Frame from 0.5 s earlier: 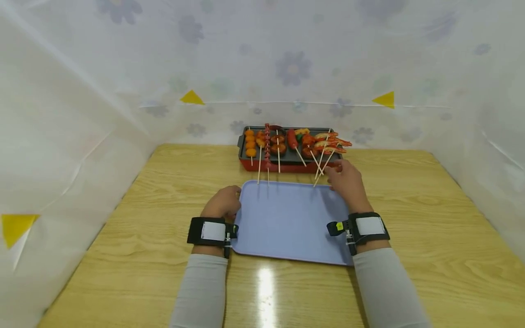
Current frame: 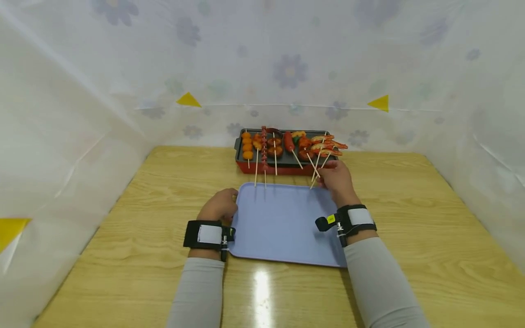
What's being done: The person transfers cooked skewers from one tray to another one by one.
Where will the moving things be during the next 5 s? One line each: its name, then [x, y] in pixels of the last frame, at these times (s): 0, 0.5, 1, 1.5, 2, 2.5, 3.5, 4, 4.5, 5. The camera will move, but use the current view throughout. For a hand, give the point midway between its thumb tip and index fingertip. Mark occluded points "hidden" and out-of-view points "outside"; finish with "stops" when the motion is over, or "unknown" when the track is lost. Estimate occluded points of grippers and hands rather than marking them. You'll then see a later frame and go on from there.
shrimp skewer: [331, 152] [333, 154] [331, 155] [336, 154] [342, 150] [342, 145] [336, 141] [336, 148] [334, 165] [334, 187]
right hand: [325, 165] [329, 170] [327, 172] [335, 172] [344, 171] [343, 168] [338, 170] [339, 176] [341, 188] [344, 209]

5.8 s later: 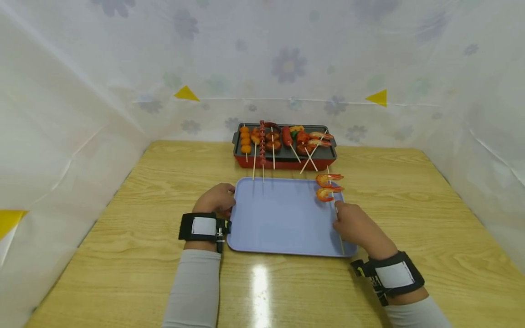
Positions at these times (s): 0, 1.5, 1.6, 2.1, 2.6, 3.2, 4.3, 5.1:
right hand: [338, 220] [325, 199] [324, 195] [323, 181] [319, 168] [310, 161] [328, 158] [330, 162]

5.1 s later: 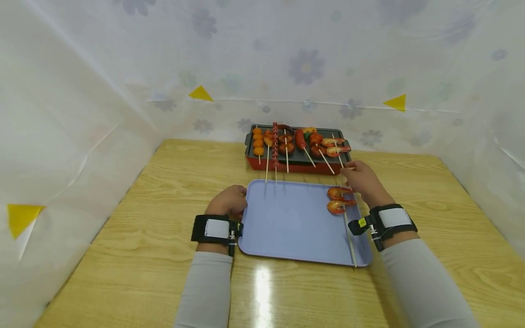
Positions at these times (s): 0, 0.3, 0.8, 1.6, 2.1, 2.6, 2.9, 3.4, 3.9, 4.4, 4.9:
shrimp skewer: [336, 150] [336, 150] [338, 149] [340, 143] [343, 141] [343, 138] [344, 144] [350, 147] [353, 150] [361, 155] [358, 173]
right hand: [345, 166] [346, 169] [345, 173] [343, 174] [345, 174] [345, 171] [348, 176] [350, 179] [354, 183] [359, 187] [358, 203]

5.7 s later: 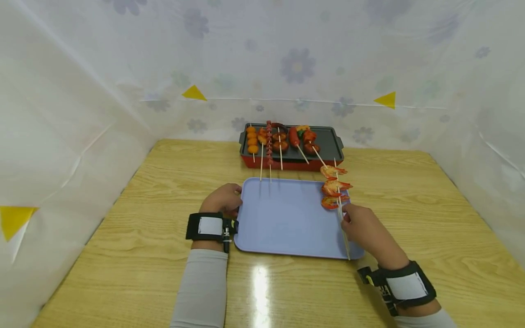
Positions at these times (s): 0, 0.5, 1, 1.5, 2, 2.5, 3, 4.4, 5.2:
shrimp skewer: [335, 188] [326, 194] [327, 198] [325, 200] stops
right hand: [345, 222] [337, 227] [337, 228] [333, 222] [325, 208] [332, 201] [332, 179] [322, 153] [319, 165]

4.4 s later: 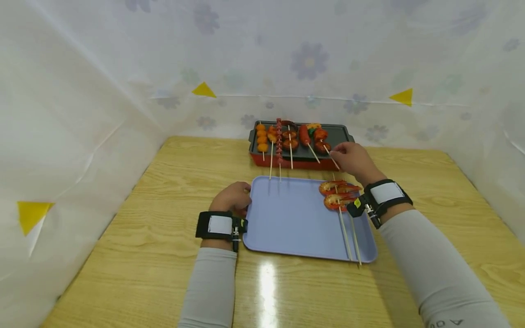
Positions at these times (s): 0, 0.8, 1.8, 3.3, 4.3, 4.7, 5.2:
mixed meat and vegetable skewer: [322, 141] [322, 141] [325, 141] [333, 140] [338, 146] [339, 156] [337, 160]
right hand: [334, 152] [331, 164] [327, 170] [333, 172] [336, 179] [337, 189] [336, 193]

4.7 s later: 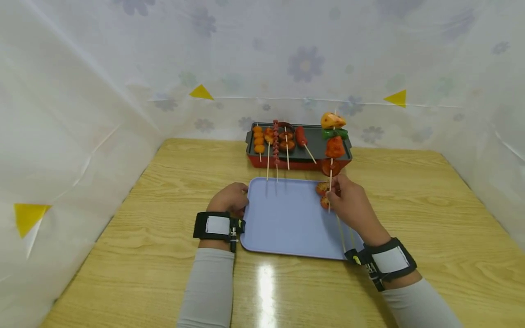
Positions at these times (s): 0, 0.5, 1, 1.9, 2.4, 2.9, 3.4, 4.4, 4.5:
mixed meat and vegetable skewer: [334, 157] [333, 161] [329, 180] [323, 199] [321, 206] stops
right hand: [333, 189] [331, 192] [332, 212] [331, 230] [330, 233] [328, 232] [317, 213] [333, 155] [332, 151]

